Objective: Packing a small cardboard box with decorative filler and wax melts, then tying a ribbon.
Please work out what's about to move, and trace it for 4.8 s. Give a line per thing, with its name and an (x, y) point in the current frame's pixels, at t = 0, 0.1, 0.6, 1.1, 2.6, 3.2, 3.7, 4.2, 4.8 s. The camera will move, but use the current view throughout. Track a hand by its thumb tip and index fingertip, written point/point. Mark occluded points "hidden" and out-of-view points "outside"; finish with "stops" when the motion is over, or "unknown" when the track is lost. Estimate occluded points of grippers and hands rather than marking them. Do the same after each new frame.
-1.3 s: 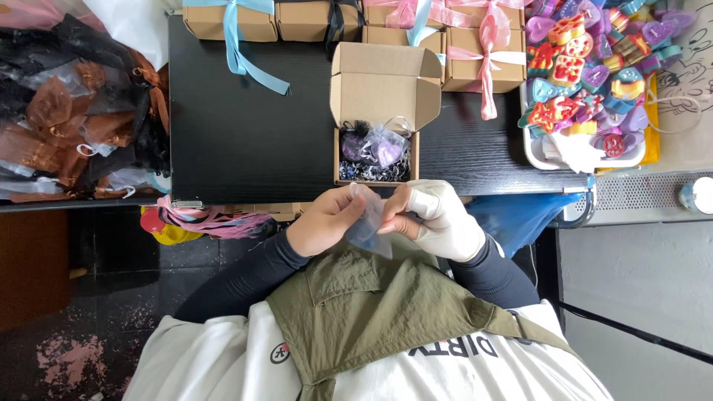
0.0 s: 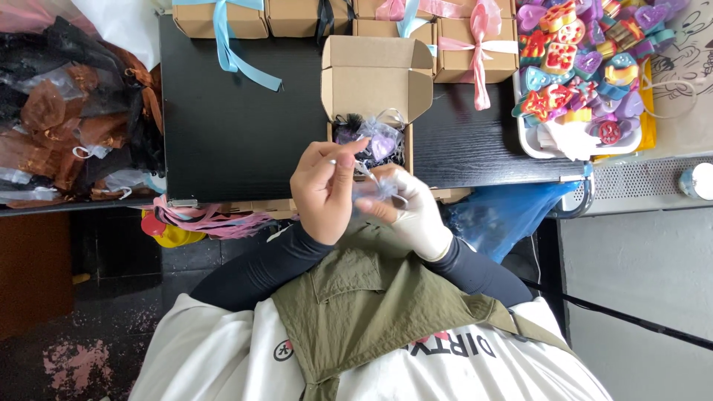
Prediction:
small cardboard box with hinged lid: (373, 120) (373, 120) (373, 120) (373, 120) (373, 120) (376, 124) (370, 164) (363, 175) (381, 202)
sheer organza pouch with blue wax melt: (373, 193) (374, 189) (388, 161) (385, 163) (388, 158) (388, 158) (387, 177) (382, 182) hidden
left hand: (352, 154)/(362, 141) (353, 158)/(360, 141) (364, 180)/(356, 178) (362, 183)/(354, 180) (368, 177)/(361, 177) (370, 188)/(307, 107) (353, 197)/(321, 130) (345, 200)/(319, 132) (368, 240)/(350, 182)
right hand: (361, 210)/(366, 187) (377, 194)/(381, 182) (396, 152)/(398, 140) (399, 166)/(387, 154) (397, 175)/(409, 161) (473, 144)/(449, 92) (424, 231)/(418, 137) (385, 235)/(414, 153) (399, 232)/(421, 169)

